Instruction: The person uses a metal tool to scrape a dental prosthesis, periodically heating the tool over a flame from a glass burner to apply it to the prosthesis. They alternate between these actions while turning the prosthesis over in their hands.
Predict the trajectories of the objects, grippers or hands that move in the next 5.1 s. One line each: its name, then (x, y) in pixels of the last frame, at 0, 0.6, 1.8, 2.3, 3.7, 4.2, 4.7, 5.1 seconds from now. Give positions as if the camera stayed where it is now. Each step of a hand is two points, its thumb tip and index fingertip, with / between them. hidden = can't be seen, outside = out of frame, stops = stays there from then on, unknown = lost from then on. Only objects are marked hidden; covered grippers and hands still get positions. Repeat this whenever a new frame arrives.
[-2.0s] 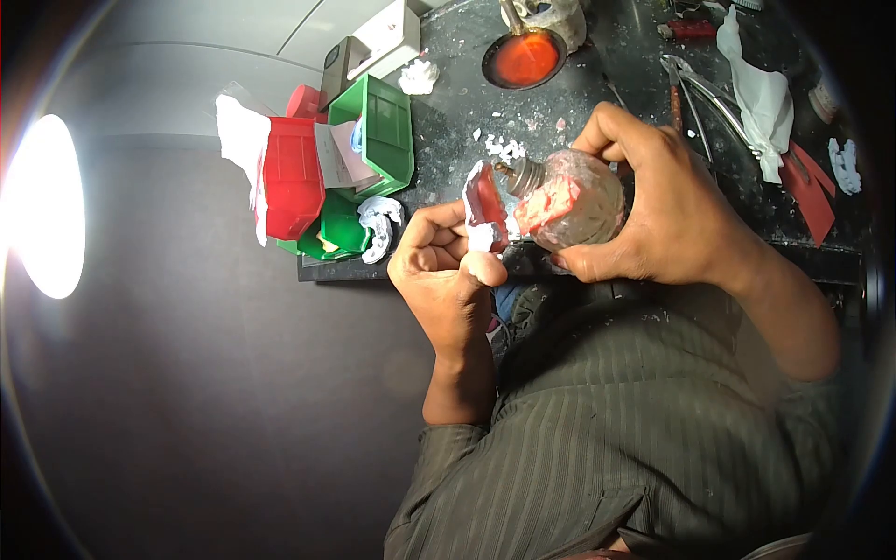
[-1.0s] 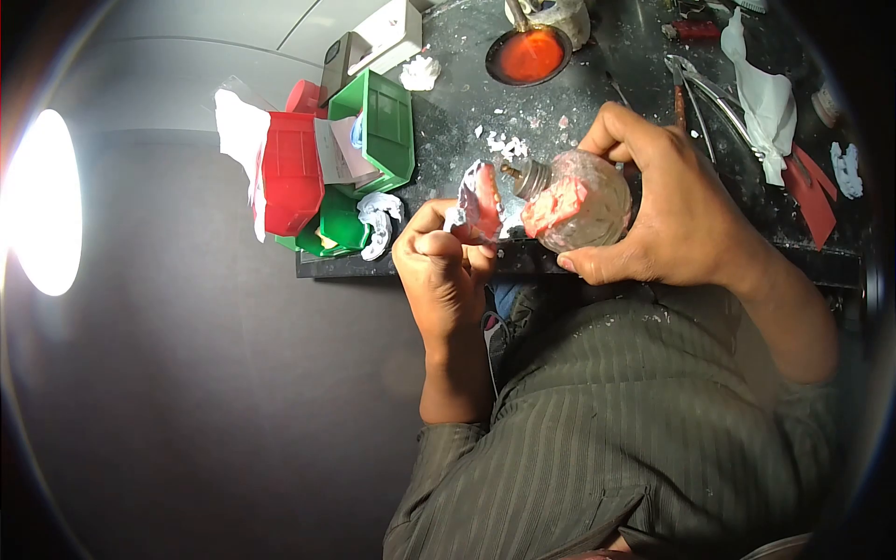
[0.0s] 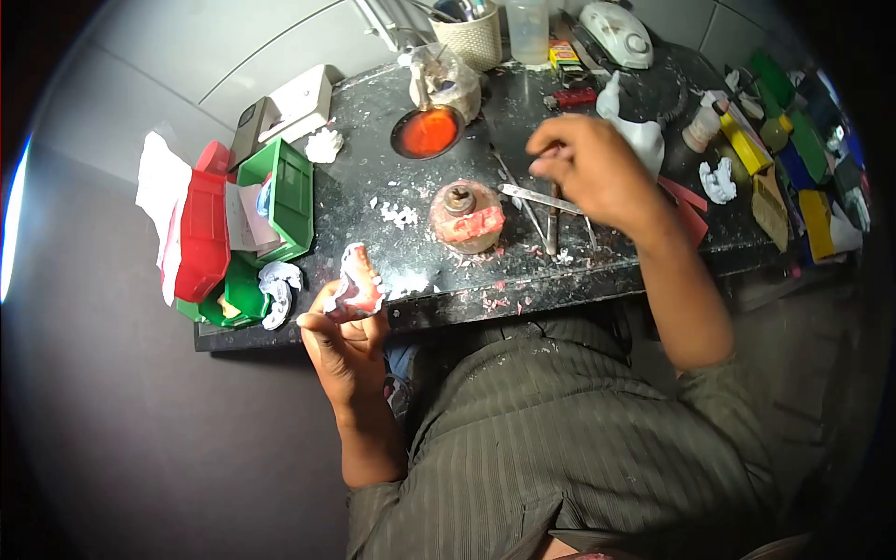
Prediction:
pink wax denture on white cast: (356, 286) (377, 323) (394, 320) (400, 332) (404, 311) (411, 329) (410, 340) (411, 342)
flat-handled steel scalpel: (540, 197) (518, 197) (545, 195) (545, 195) (537, 140) (527, 148) (497, 267) (498, 274)
wooden-handled wax knife: (553, 221) (553, 221) (576, 162) (547, 174) (565, 236) stops
left hand: (288, 325)/(359, 280) (297, 358)/(405, 303) (320, 351)/(416, 304) (308, 343)/(422, 311) (357, 333)/(422, 309) (337, 326)/(433, 309) (366, 337)/(428, 333) (371, 345)/(428, 333)
right hand: (531, 168)/(539, 155) (538, 208)/(540, 190) (562, 130)/(572, 127) (566, 220)/(571, 203) (517, 154)/(507, 143) (514, 159)/(505, 151) (476, 285)/(478, 252) (469, 299)/(466, 277)

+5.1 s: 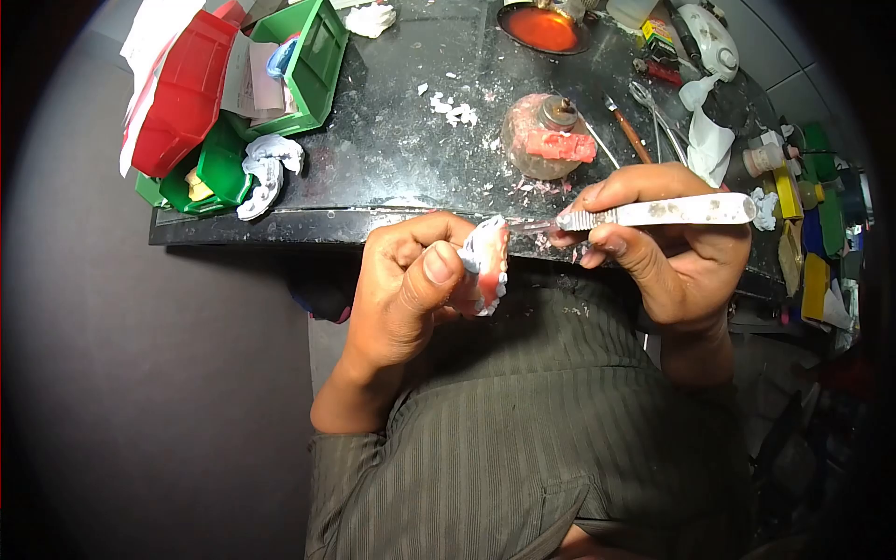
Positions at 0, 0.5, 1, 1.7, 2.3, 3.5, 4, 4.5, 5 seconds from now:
pink wax denture on white cast: (483, 266) (484, 265) (475, 261) (480, 263) (477, 260) (476, 256) (456, 250) (453, 245) (484, 215)
flat-handled steel scalpel: (641, 214) (642, 215) (673, 105) (633, 233) (676, 109) (623, 136) stops
wooden-handled wax knife: (631, 136) (631, 136) (631, 136) (631, 136) (631, 136) hidden (754, 76) (698, 100) (698, 109)
left hand: (445, 259)/(490, 259) (449, 257)/(491, 262) (387, 213)/(488, 247) (451, 252)/(489, 261) (424, 244)/(481, 255) (397, 247)/(486, 236) (364, 192)/(491, 225) (357, 197)/(488, 212) (483, 261)/(470, 161)
right hand: (599, 232)/(597, 202) (596, 235)/(596, 204) (666, 102)/(651, 84) (579, 247)/(589, 217) (657, 108)/(657, 129) (681, 125)/(681, 117) (741, 78)/(734, 61) (699, 104)/(694, 85) (705, 119)/(701, 90)

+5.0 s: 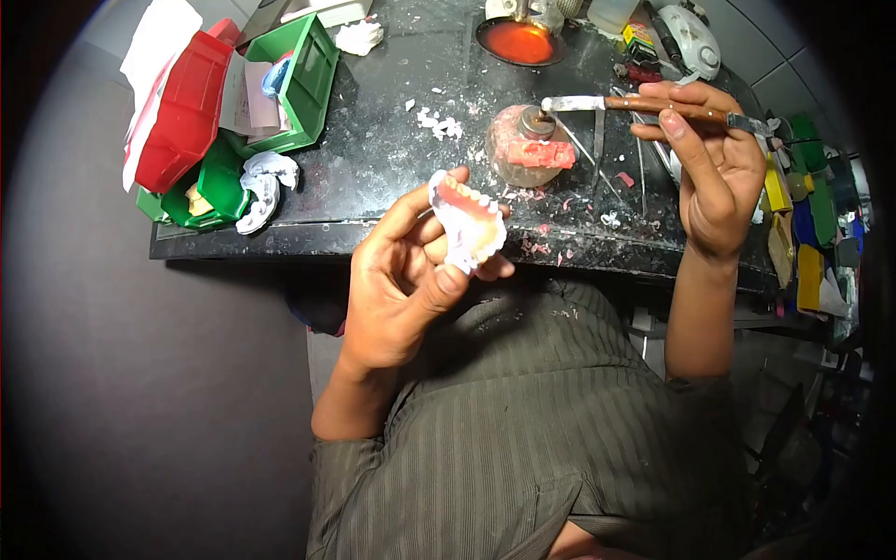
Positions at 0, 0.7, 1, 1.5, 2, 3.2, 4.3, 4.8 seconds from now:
pink wax denture on white cast: (466, 223) (458, 221) (462, 223) (462, 222) (458, 216) (450, 218) (453, 218) (448, 212)
wooden-handled wax knife: (665, 108) (667, 114) (669, 112) (655, 109) (644, 108) (583, 113) stops
thin steel wax spatula: (587, 157) (587, 157) (587, 157) (587, 157) (587, 157) (664, 43) (681, 98) (705, 93)
left hand: (463, 264)/(453, 172) (486, 281)/(436, 162) (484, 282)/(432, 164) (484, 282)/(435, 163) (477, 272)/(436, 166) (462, 271)/(430, 167) (453, 264)/(440, 171) (430, 250)/(420, 162)

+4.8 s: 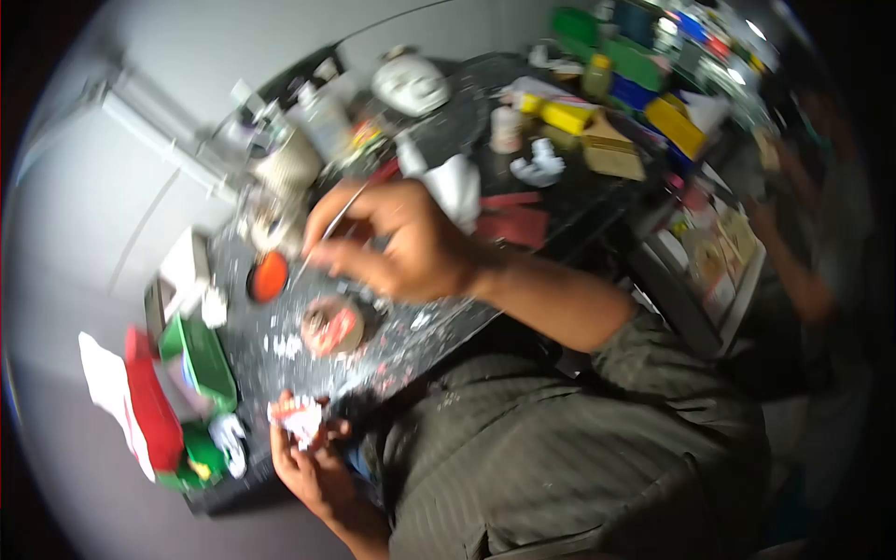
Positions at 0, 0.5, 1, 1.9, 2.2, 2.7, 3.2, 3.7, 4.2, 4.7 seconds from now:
pink wax denture on white cast: (298, 419) (268, 414) (255, 411) (261, 419) (291, 422) (294, 420) (297, 435) (293, 446) (292, 451) (284, 450)
thin steel wax spatula: (333, 227) (326, 241) (319, 257) (336, 234) (354, 223) (334, 257) (349, 365) (311, 257) (320, 242) (327, 262)
left hand: (289, 452)/(276, 395) (260, 420)/(248, 377) (255, 399)/(238, 365) (262, 419)/(238, 388) (268, 454)/(262, 399) (288, 451)/(288, 395) (291, 466)/(293, 404) (296, 487)/(276, 407) (302, 491)/(271, 410) (293, 487)/(261, 412)
right hand: (324, 251)/(320, 249) (348, 294)/(344, 288) (344, 291)/(358, 277) (360, 266)/(374, 260) (352, 225)/(343, 212) (328, 251)/(326, 239) (318, 388)/(320, 353) (318, 242)/(315, 229) (335, 220)/(331, 209) (339, 239)/(330, 230)

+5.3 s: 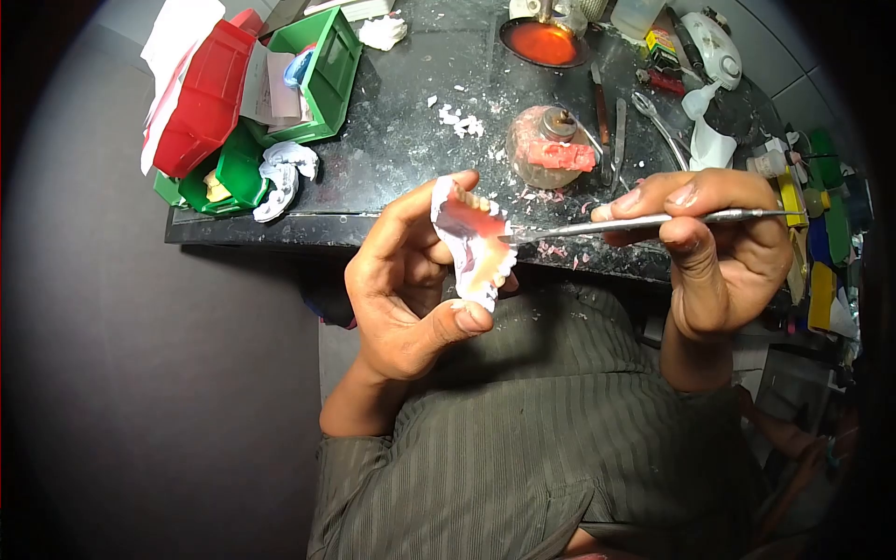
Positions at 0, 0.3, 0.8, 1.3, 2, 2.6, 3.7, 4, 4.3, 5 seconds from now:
pink wax denture on white cast: (473, 242) (475, 242) (477, 240) (481, 233) (490, 234) (498, 235) hidden hidden hidden hidden
thin steel wax spatula: (651, 221) (643, 221) (641, 220) (679, 144) (666, 223) (661, 219) (708, 112) (704, 107) (701, 107) (708, 115)
left hand: (490, 322)/(444, 171) (490, 319)/(444, 171) (495, 320)/(455, 173) (485, 297)/(450, 165) unknown
right hand: (679, 231)/(683, 193) (669, 226)/(673, 194) (659, 221)/(669, 193) (715, 137)/(703, 116) (685, 226)/(687, 195) (639, 218)/(656, 199) (696, 115)/(701, 125) (687, 122)/(698, 122) (682, 122)/(695, 120) (694, 132)/(700, 130)

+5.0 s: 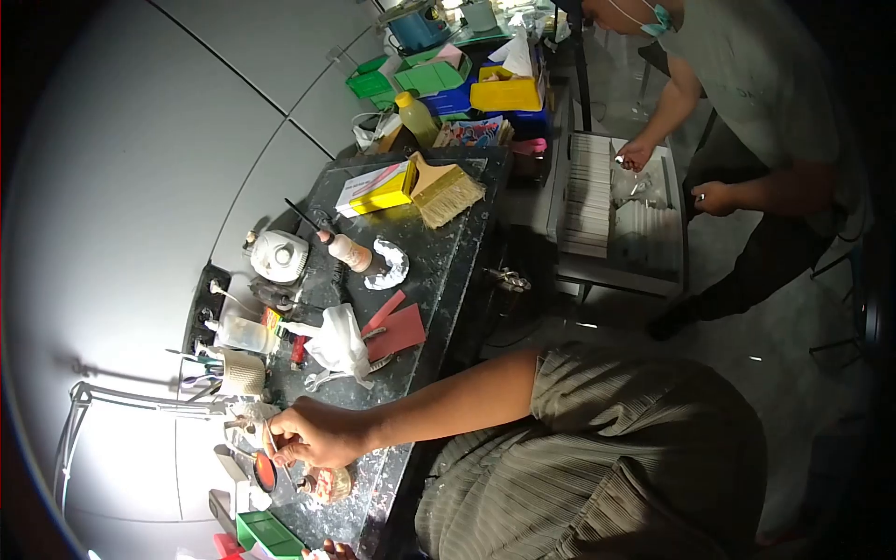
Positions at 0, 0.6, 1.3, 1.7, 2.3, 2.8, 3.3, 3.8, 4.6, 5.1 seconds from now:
thin steel wax spatula: (270, 442) (273, 447) (274, 441) (277, 458) (279, 469) (299, 517) (307, 531) stops
right hand: (281, 456)/(278, 453) (283, 457)/(284, 458) (274, 454)/(271, 453) (273, 456)/(269, 451) (270, 463)/(264, 457) (286, 511)/(278, 505) (299, 533)/(294, 517) stops

